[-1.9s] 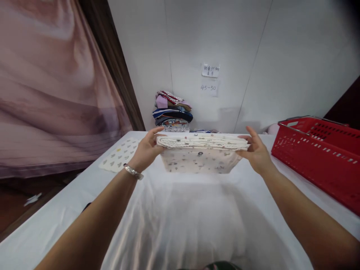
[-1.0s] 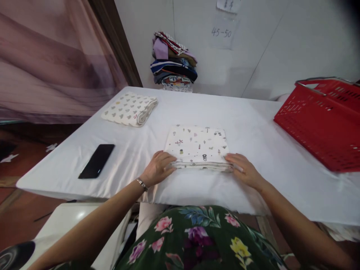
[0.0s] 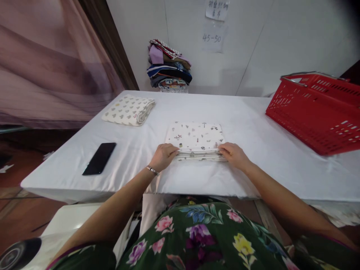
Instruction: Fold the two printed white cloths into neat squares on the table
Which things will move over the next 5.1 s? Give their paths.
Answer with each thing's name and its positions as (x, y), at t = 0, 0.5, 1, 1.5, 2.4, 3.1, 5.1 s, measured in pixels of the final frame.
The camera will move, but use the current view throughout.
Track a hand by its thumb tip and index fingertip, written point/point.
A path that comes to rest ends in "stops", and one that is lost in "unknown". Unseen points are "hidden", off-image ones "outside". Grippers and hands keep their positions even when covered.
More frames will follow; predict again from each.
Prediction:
left hand: (178, 151)/(180, 151) (175, 155)/(181, 155) (180, 155)/(181, 157) (176, 162)/(183, 161) (178, 149)/(177, 140) stops
right hand: (221, 151)/(218, 151) (223, 157)/(217, 156) (222, 155)/(219, 158) (220, 159)/(214, 153) (222, 130)/(220, 132) (217, 130)/(217, 129) (219, 124)/(220, 126)

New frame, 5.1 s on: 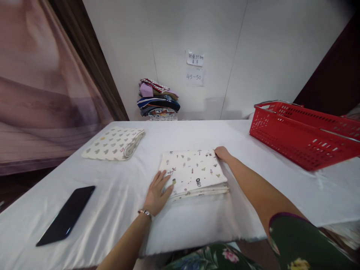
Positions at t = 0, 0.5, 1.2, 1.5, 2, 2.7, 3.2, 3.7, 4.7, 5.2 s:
white cloth with small mixed prints: (193, 172) (192, 171) (192, 172) (191, 171) (190, 172) (190, 174) (194, 176) (192, 173) (185, 168) (189, 170)
left hand: (171, 187)/(170, 176) (172, 186)/(171, 177) (171, 191)/(173, 189) (172, 192)/(174, 190) (176, 193)/(180, 191) (167, 199)/(169, 197) (162, 179)/(161, 181) (166, 175)/(165, 179) (158, 150)/(156, 152) (149, 169)/(148, 173)
right hand: (212, 149)/(213, 150) (221, 171)/(227, 177) (225, 179)/(232, 184) (225, 182)/(225, 181) (217, 188)/(215, 190) (221, 195)/(216, 193) (219, 170)/(221, 172) (217, 169)/(219, 170) (196, 157)/(197, 157) (188, 147)/(191, 151)

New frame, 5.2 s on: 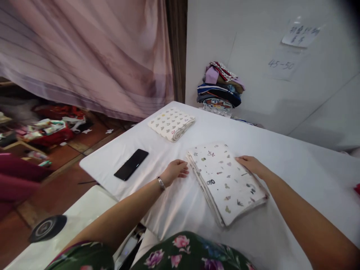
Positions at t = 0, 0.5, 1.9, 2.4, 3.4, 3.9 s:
white cloth with small mixed prints: (224, 181) (223, 176) (223, 180) (225, 181) (222, 180) (235, 172)
left hand: (189, 161)/(187, 164) (190, 158)/(190, 161) (191, 160)/(186, 162) (198, 170)/(198, 178) (209, 169)/(201, 173) (236, 170)/(229, 172)
right hand: (235, 158)/(236, 161) (208, 176)/(209, 171) (213, 176)/(210, 174) (238, 167)/(240, 167) (233, 170)/(235, 165) (231, 196)/(236, 172)

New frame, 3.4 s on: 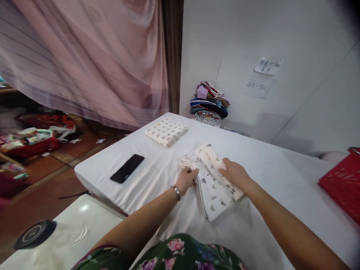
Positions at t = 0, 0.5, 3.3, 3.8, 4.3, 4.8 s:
white cloth with small mixed prints: (211, 178) (221, 169) hidden hidden hidden hidden
white cloth with gray duck print: (166, 131) (166, 131) (166, 131) (166, 131) (165, 130) (189, 165)
left hand: (200, 169)/(193, 173) (221, 167)/(216, 170) (219, 185)/(224, 183) (173, 145)/(171, 138) (171, 131)/(170, 132) (187, 185)/(192, 181)
right hand: (220, 169)/(222, 165) (217, 188)/(222, 169) unknown

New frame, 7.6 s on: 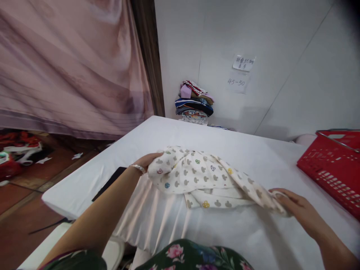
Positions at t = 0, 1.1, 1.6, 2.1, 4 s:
white cloth with gray duck print: (209, 178) (212, 184) (217, 165) (220, 153) (234, 118)
left hand: (164, 154)/(163, 156) (104, 96)/(115, 99) unknown

